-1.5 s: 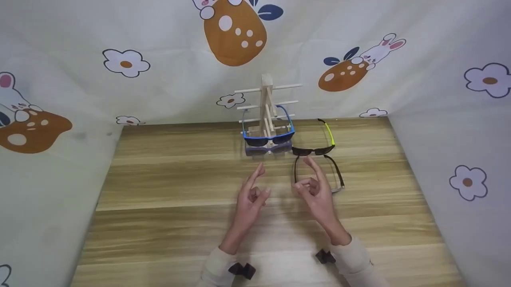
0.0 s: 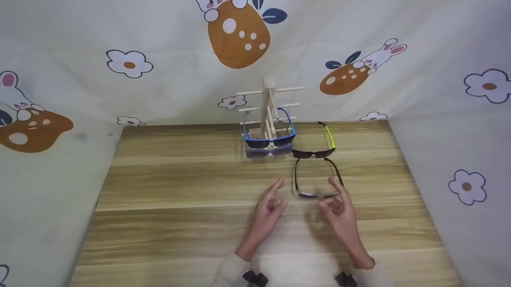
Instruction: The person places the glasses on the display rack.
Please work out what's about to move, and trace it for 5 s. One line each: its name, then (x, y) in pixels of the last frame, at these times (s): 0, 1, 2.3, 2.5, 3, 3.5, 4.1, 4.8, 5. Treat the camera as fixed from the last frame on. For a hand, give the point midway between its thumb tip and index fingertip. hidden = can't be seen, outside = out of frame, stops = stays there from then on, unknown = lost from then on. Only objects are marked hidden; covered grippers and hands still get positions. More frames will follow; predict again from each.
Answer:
left hand: (282, 191) (293, 199) (296, 200) stops
right hand: (323, 192) (334, 193) (336, 198) (335, 198) (336, 198) (338, 195) (343, 195) (345, 192) (345, 190)

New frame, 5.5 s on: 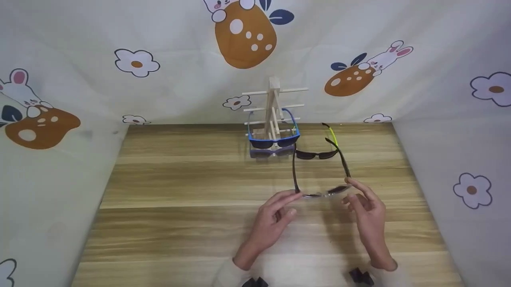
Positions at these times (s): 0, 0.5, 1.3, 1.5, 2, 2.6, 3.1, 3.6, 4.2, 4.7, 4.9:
clear-framed sunglasses with black arms: (324, 194) (317, 191) (310, 186) (308, 185) (296, 170) (287, 157) (283, 149) (281, 147) (280, 144) (278, 140) (277, 138)
left hand: (297, 204) (288, 201) (281, 199) (278, 198) (266, 182) (260, 169) (258, 160) (254, 158) (252, 156) (250, 151) (250, 150)
right hand: (346, 188) (340, 186) (333, 179) (331, 178) (319, 166) (311, 154) (305, 146) (305, 145) (304, 144) (303, 142) (302, 141)

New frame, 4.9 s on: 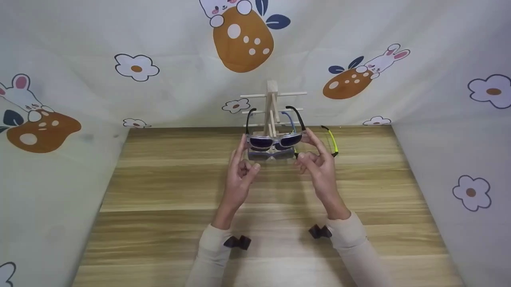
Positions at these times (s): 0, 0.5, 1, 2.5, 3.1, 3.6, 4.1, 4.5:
left hand: (248, 152) (247, 147) (247, 145) (249, 152) (274, 168) (288, 173) (299, 177) (303, 180)
right hand: (300, 144) (299, 140) (297, 140) (305, 142) (309, 149) (315, 154) (320, 158) (327, 160)

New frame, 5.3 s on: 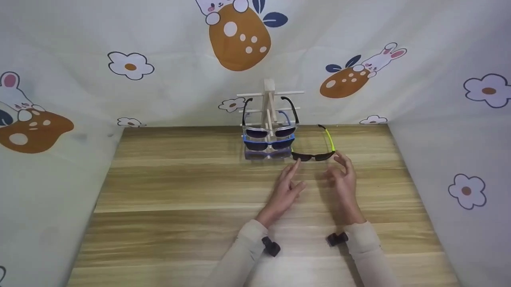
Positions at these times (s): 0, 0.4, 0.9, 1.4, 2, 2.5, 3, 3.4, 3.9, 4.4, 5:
black sunglasses with neon yellow arms: (313, 156) (313, 156) (313, 156) (313, 156) (318, 158) (323, 157) (330, 157) (333, 156) (338, 154) (345, 153) (348, 154)
left hand: (298, 173) (297, 170) (296, 166) (296, 164) (298, 165) (301, 164) (307, 163) (308, 160) (312, 159) (316, 159) (317, 161)
right hand: (331, 161) (329, 160) (327, 160) (327, 161) (331, 161) (337, 160) (347, 160) (351, 159) (359, 159) (368, 159) (374, 161)

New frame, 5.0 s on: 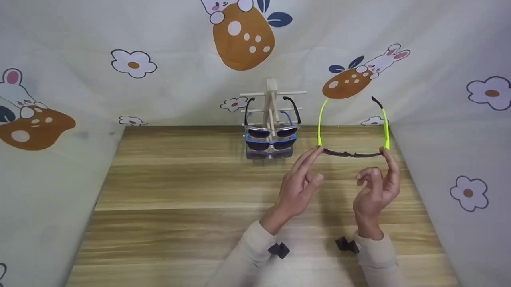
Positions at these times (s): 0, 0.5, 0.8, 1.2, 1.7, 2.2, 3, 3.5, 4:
black sunglasses with neon yellow arms: (351, 155) (341, 155) (334, 154) (319, 157) (300, 151) (284, 141) (280, 132) (278, 123) (278, 115)
left hand: (319, 162) (309, 164) (300, 166) (285, 172) (267, 167) (251, 157) (247, 146) (242, 138) (242, 136)
right hand: (376, 162) (370, 161) (363, 161) (348, 161) (326, 155) (309, 146) (307, 142) (306, 137) (307, 132)

